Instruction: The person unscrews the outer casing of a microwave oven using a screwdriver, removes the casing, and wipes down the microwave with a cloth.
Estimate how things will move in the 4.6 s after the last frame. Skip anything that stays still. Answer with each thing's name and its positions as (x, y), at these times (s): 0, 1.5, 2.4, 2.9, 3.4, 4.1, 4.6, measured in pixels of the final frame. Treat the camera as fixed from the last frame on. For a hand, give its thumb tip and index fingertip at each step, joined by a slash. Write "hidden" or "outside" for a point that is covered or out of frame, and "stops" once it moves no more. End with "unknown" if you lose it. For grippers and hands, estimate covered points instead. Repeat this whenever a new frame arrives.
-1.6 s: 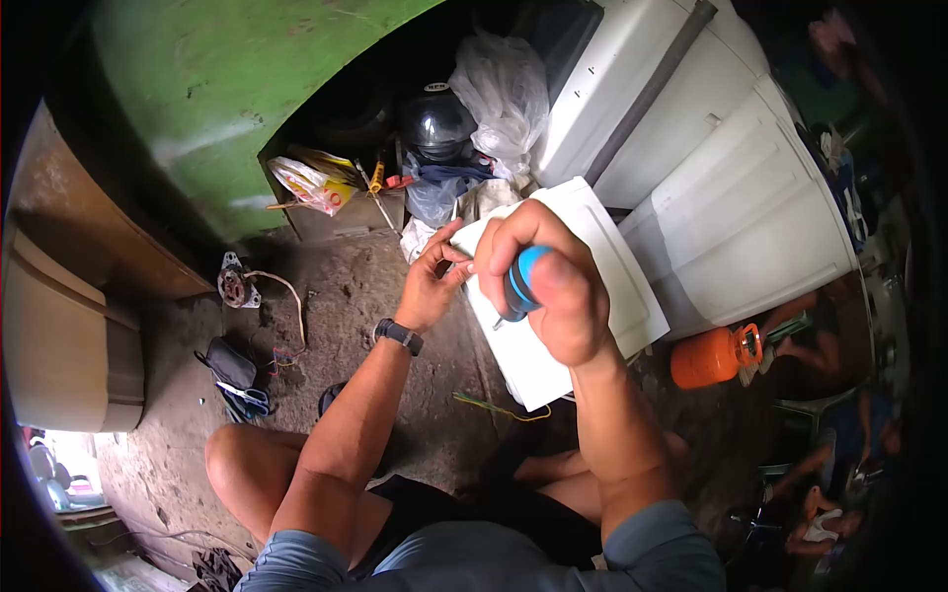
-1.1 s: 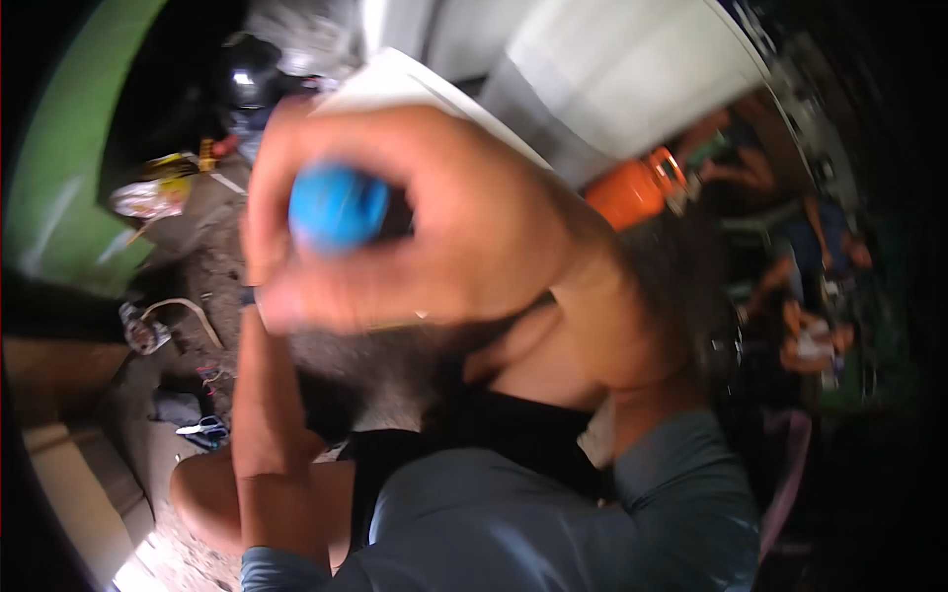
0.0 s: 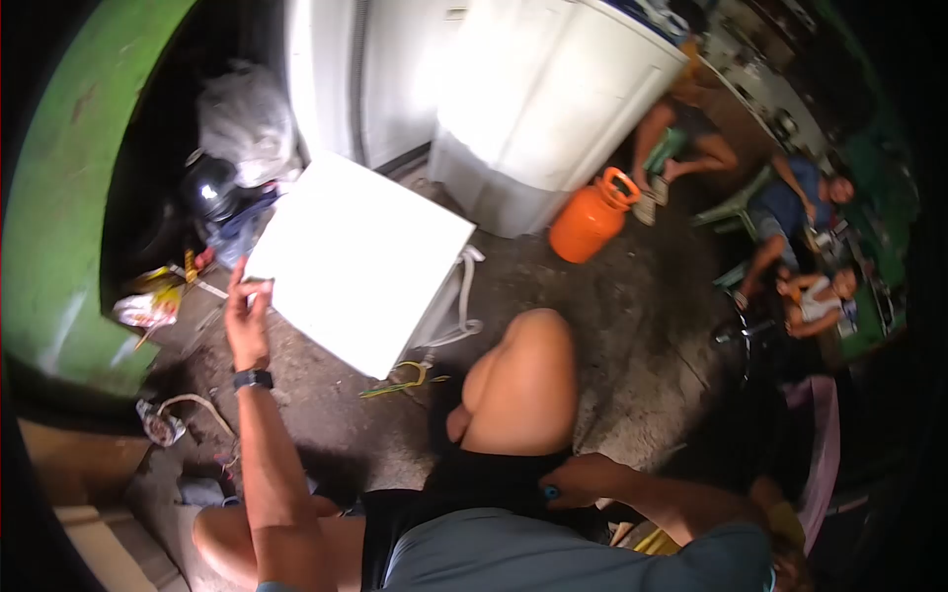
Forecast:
blue and black screwdriver: (551, 493) (196, 307) (190, 341) (611, 262) (581, 508) (612, 516) (601, 500)
left hand: (264, 290)/(263, 292) (265, 285)/(259, 288) (266, 291)/(258, 289) (260, 294)/(261, 306) (249, 287)/(252, 276) (256, 287)/(256, 273) (259, 291)/(262, 291)
right hand: (553, 509)/(547, 493) (173, 275)/(184, 274) (171, 360)/(185, 346) (617, 208)/(595, 222) (555, 491)/(551, 507) (570, 498)/(583, 517) (548, 479)/(557, 506)

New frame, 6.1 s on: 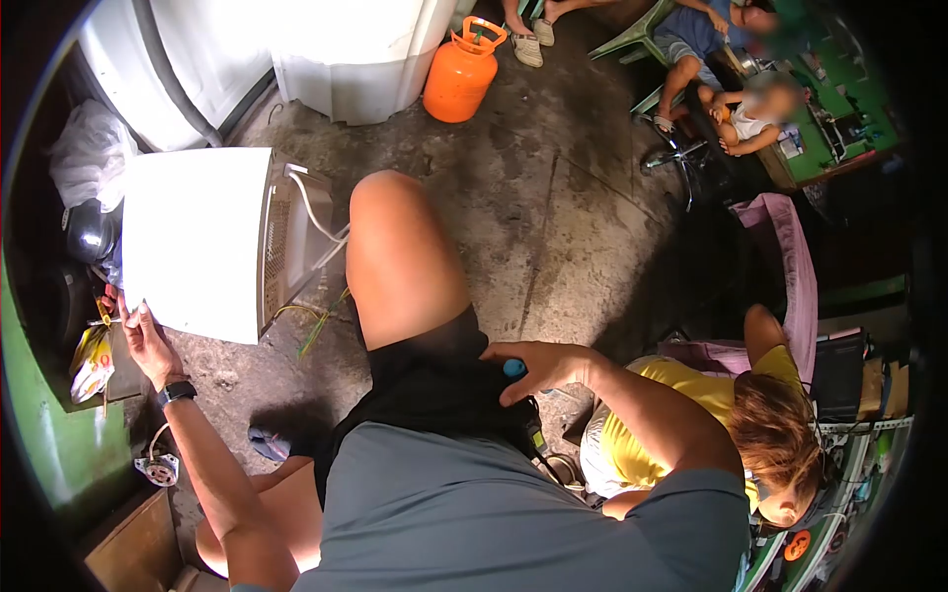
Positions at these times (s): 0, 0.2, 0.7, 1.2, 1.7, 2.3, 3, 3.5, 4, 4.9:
blue and black screwdriver: (514, 370) (524, 364) (518, 370) (508, 367) (507, 381) (522, 373) (504, 382) (545, 373) (607, 399) (608, 381)
right hand: (500, 396)/(483, 362) (513, 396)/(510, 376) (508, 392)/(509, 379) (497, 391)/(508, 377) (499, 412)/(482, 362) (495, 373)/(487, 354) (498, 408)/(479, 358) (535, 387)/(538, 368) (555, 423)/(539, 414) (553, 407)/(545, 401)

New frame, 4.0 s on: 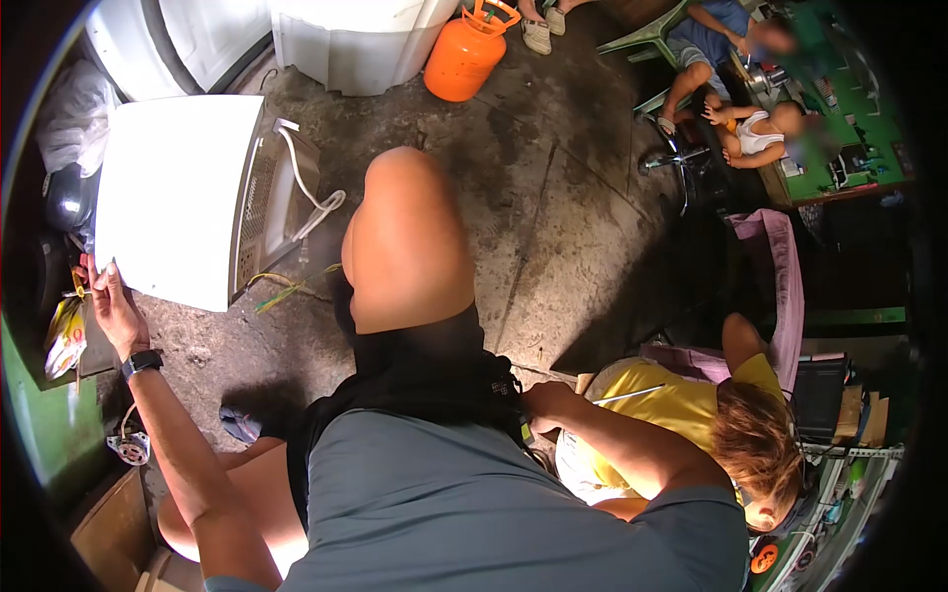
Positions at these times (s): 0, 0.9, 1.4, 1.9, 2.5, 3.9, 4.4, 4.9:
blue and black screwdriver: (592, 403) (595, 384) (599, 383) (551, 385) (477, 368) (543, 417) (550, 413) (549, 390)
left hand: (108, 268)/(96, 255) (109, 273)/(108, 267) (109, 290)/(112, 292) (108, 280)/(110, 283) (107, 270)/(110, 269) stops
right hand: (537, 423)/(521, 412) (536, 407)/(528, 399) (538, 404)/(529, 400) (540, 414)/(544, 411) (461, 380)/(469, 365) (535, 447)/(506, 401) (540, 447)/(510, 388) (530, 417)/(513, 377)

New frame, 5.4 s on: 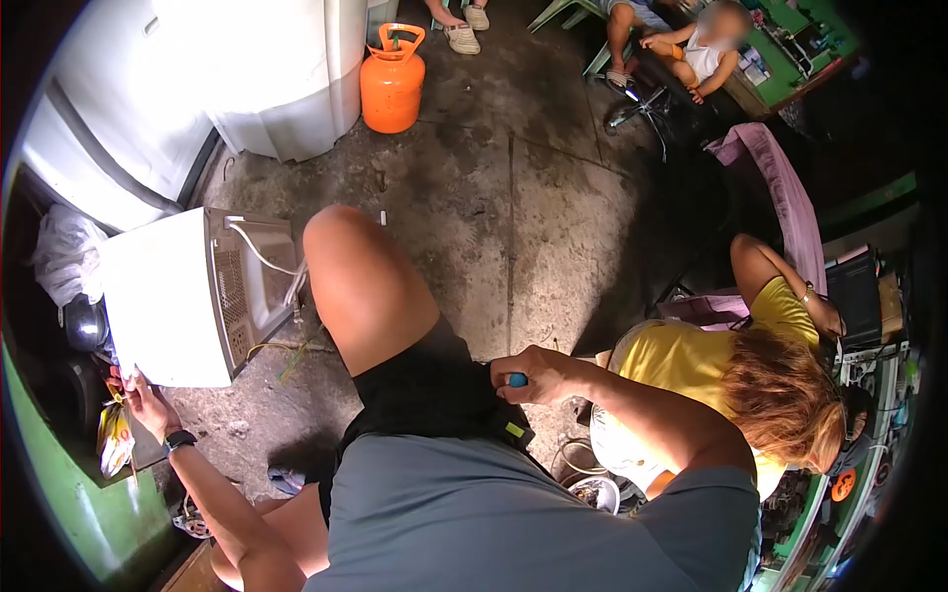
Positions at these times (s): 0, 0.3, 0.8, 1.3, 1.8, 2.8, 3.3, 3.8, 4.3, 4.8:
blue and black screwdriver: (515, 380) (507, 370) (508, 377) (523, 383) (522, 395) (537, 412) (86, 419) (63, 431) (67, 436) (73, 454)
right hand: (503, 398)/(505, 389) (486, 376)/(489, 369) (486, 380)/(492, 368) (497, 402)/(504, 386) (510, 403)/(508, 394) (535, 418)/(526, 413) (64, 396)/(64, 377) (54, 438)/(63, 430) (55, 440)/(64, 432) (80, 476)/(85, 469)

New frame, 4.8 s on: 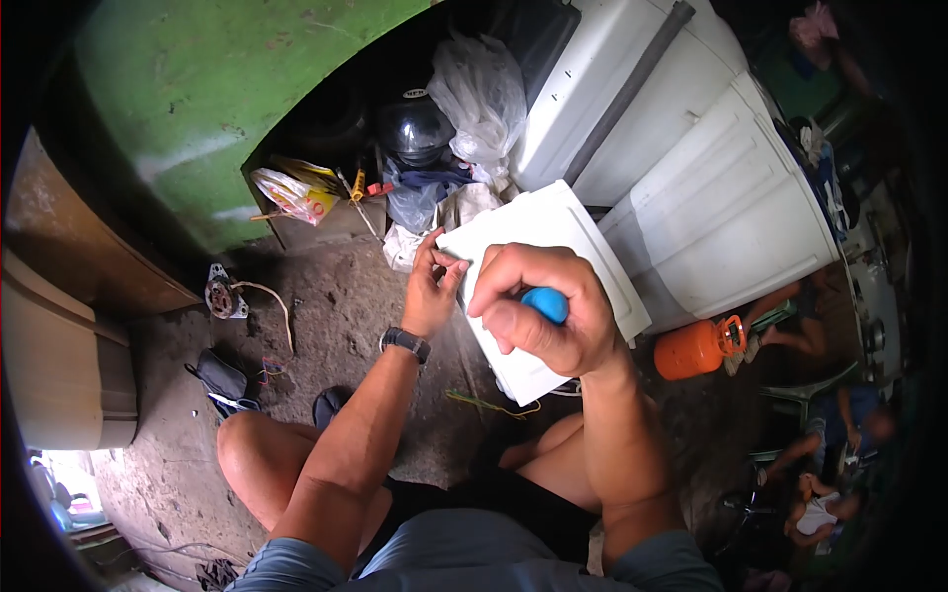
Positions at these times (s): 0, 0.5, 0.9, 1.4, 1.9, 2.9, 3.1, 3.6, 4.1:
blue and black screwdriver: (539, 308) (499, 283) (504, 274) (481, 294) (453, 316) (441, 319) (466, 269) (464, 286) (515, 291)
left hand: (461, 263)/(451, 264) (465, 266)/(449, 261) (462, 265)/(454, 252) (462, 265)/(455, 255) (450, 280)/(443, 269) (443, 291)/(435, 276) (443, 283)/(435, 268) (447, 285)/(439, 269) (455, 283)/(448, 265)
right hand: (490, 310)/(487, 311) (464, 295)/(469, 275) (510, 224)/(482, 239) (466, 251)/(465, 253) (412, 338)/(419, 306) (439, 285)/(413, 324) (438, 276)/(442, 246) (460, 255)/(449, 259) (503, 269)/(452, 289)

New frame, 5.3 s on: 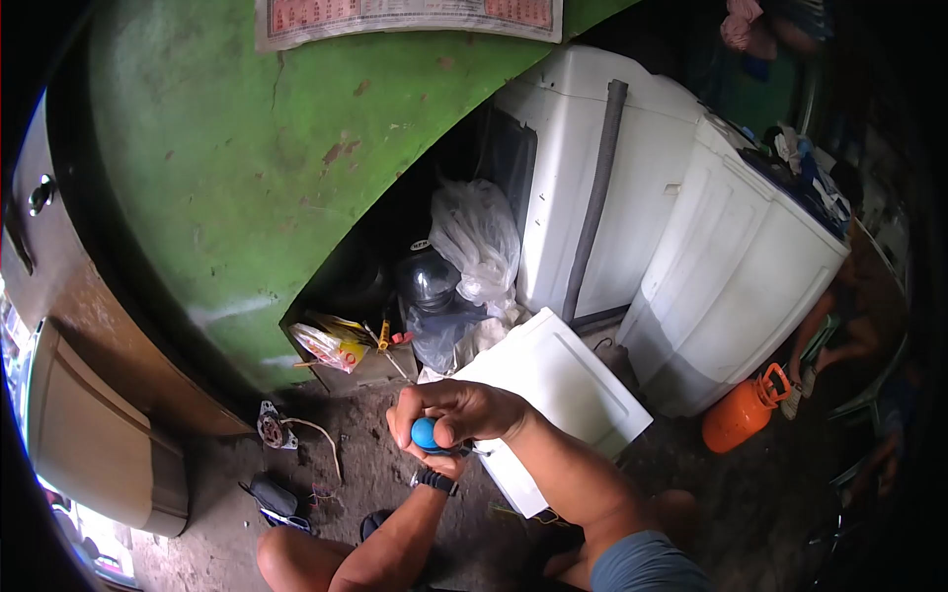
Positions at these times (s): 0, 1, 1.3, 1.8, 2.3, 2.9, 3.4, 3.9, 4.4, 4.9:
blue and black screwdriver: (437, 437) (449, 443) (416, 423) (406, 435) (462, 432) (596, 379) (611, 388) (615, 387) (613, 388) (620, 378)
left hand: (457, 424)/(456, 419) (482, 465)/(483, 458) (478, 465)/(478, 459) (482, 461)/(476, 454) (486, 459)/(478, 454) (489, 452)/(482, 450) (485, 453)/(477, 450) (481, 448)/(472, 450) (372, 461)/(364, 462) (343, 439)/(342, 441)
right hand: (451, 437)/(409, 444) (433, 429)/(402, 454) (408, 452)/(388, 416) (417, 419)/(392, 421) (502, 372)/(448, 403) (602, 312)/(577, 309) (596, 417)/(610, 356) (595, 417)/(608, 369) (591, 420)/(604, 370) (599, 410)/(611, 360)

